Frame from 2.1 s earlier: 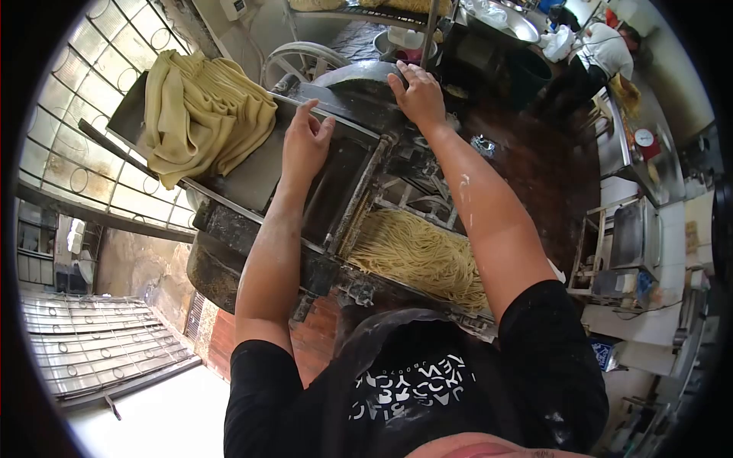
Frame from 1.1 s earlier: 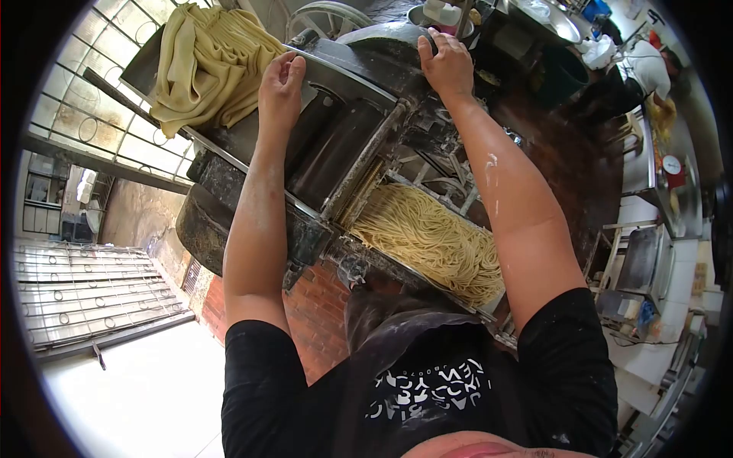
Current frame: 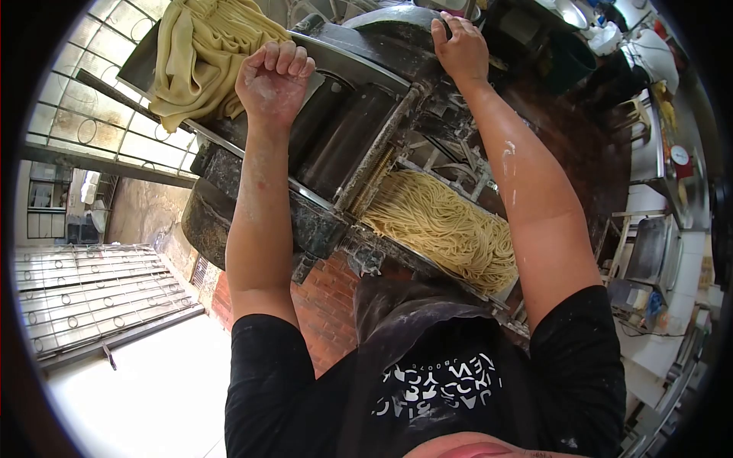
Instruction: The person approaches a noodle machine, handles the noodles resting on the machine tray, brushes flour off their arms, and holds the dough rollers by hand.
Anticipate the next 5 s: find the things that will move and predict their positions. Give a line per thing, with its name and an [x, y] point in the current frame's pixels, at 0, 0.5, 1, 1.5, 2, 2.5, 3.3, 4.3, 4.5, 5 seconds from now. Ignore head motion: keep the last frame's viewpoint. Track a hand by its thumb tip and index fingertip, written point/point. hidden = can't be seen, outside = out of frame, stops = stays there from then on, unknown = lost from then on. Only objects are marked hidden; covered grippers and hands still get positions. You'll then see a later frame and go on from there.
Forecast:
left hand: [261, 52]/[265, 67] [290, 37]/[304, 65] [287, 35]/[302, 62] [273, 36]/[296, 64] [271, 37]/[295, 62] [278, 35]/[293, 64] [273, 37]/[290, 65] [274, 37]/[288, 63] [286, 37]/[300, 56] [525, 255]/[544, 219]

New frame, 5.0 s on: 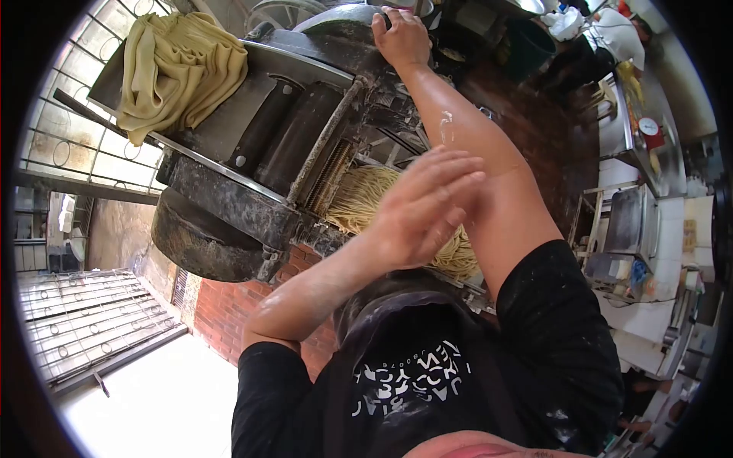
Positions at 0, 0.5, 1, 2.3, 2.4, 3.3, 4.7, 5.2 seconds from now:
left hand: [466, 214]/[482, 176] [422, 142]/[413, 108] [463, 105]/[473, 104] [473, 105]/[477, 103] [514, 160]/[518, 156] [284, 47]/[280, 56] [257, 45]/[265, 50] [200, 67]/[206, 78]

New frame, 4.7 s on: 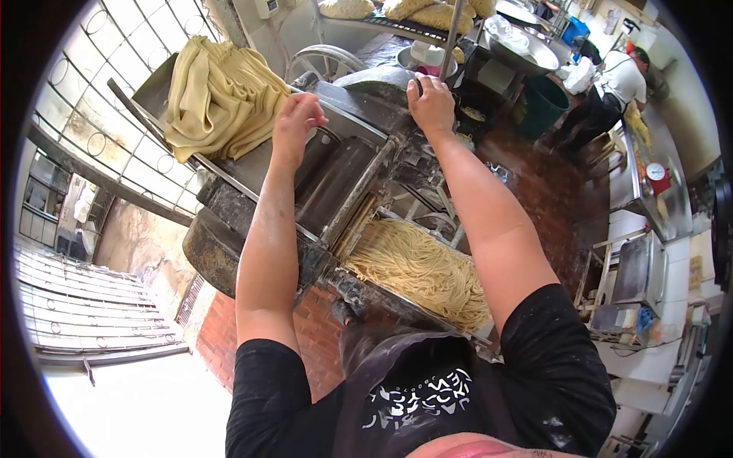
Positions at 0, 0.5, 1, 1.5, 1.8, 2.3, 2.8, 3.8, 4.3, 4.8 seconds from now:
left hand: [310, 97]/[316, 102] [258, 107]/[262, 118] [316, 118]/[311, 116] [342, 140]/[336, 140] [342, 151]/[329, 157] [348, 149]/[331, 157] [341, 136]/[326, 157] [338, 139]/[322, 163] [335, 140]/[320, 153] [344, 148]/[333, 153]

